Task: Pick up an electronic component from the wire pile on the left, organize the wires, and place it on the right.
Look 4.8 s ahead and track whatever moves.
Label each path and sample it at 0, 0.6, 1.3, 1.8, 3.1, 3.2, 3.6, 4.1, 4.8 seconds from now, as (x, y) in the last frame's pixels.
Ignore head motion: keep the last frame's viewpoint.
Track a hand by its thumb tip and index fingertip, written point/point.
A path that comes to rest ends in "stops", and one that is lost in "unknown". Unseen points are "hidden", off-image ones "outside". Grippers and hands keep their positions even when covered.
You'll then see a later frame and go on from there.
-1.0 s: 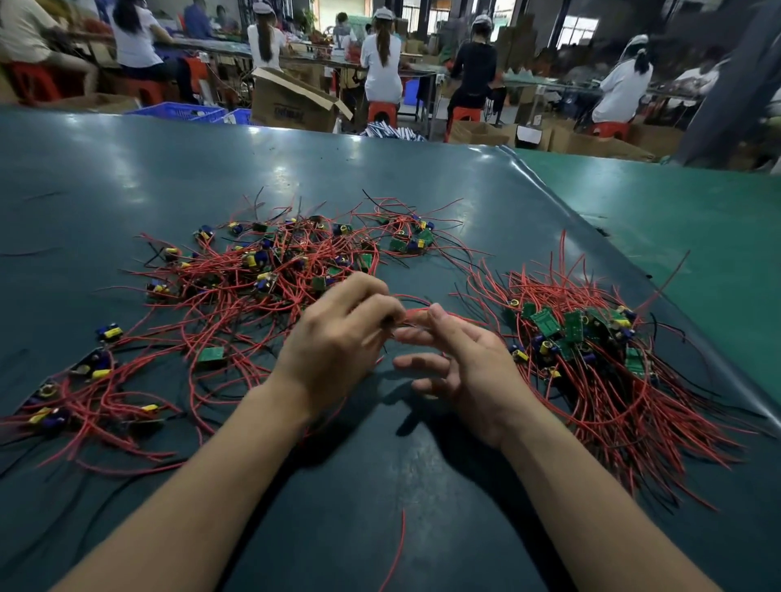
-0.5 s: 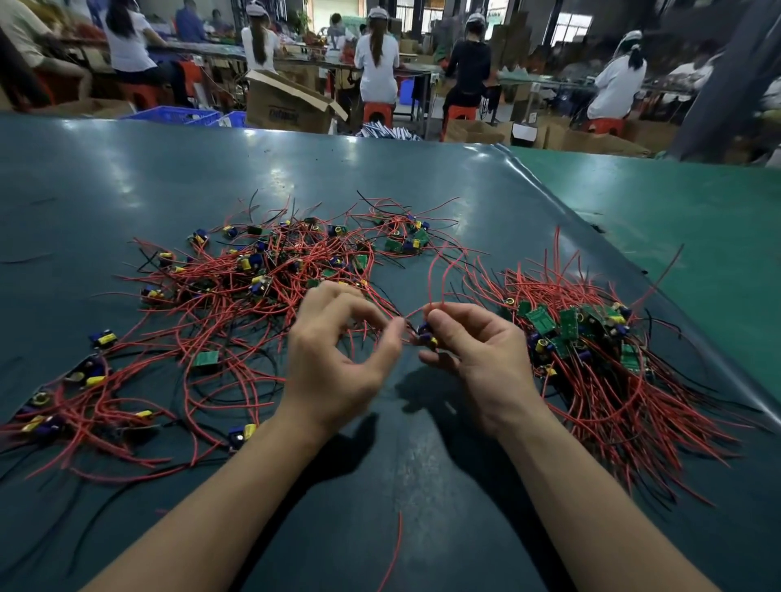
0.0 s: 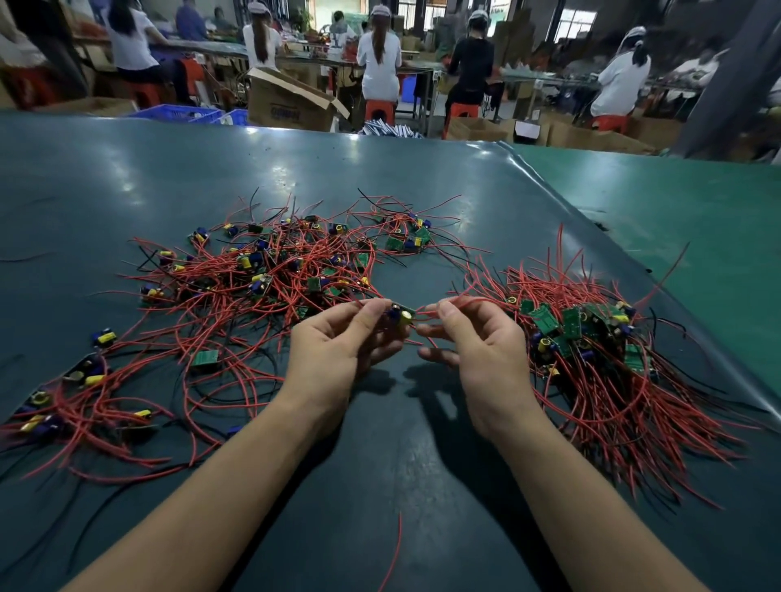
small circuit board with red and black wires: (398, 317) (419, 336) (401, 321) (391, 325) (406, 347) (407, 347) (394, 324) (359, 280) (411, 354)
left hand: (381, 309)/(394, 308) (417, 349)/(413, 327) (397, 336)/(403, 321) (387, 335)/(393, 321) (402, 358)/(398, 347) (407, 360)/(400, 346) (401, 342)/(392, 319) (348, 281)/(347, 264) (423, 355)/(430, 361)
right hand: (441, 304)/(439, 306) (423, 322)/(420, 322) (474, 287)/(473, 285) (480, 288)/(474, 290) (504, 292)/(501, 292) (507, 297)/(499, 289) (493, 299)/(483, 289) (439, 313)/(430, 307) (411, 335)/(404, 340)

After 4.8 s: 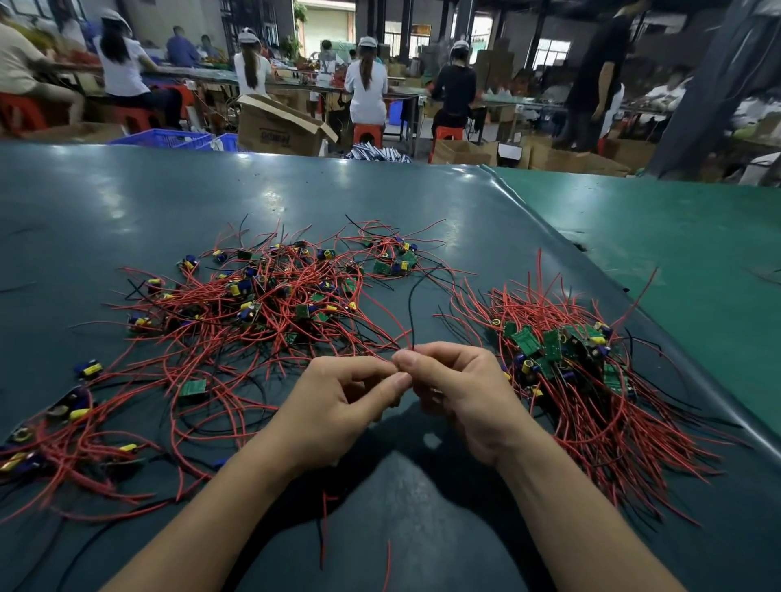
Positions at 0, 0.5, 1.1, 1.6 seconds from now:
small circuit board with red and black wires: (398, 381) (392, 398) (377, 398) (392, 394)
left hand: (409, 381)/(416, 387) (401, 377)/(408, 394) (399, 370)/(400, 384) (397, 366)/(419, 352)
right hand: (397, 362)/(391, 366) (478, 311)/(473, 323) (522, 292)/(498, 302) (407, 358)/(393, 407)

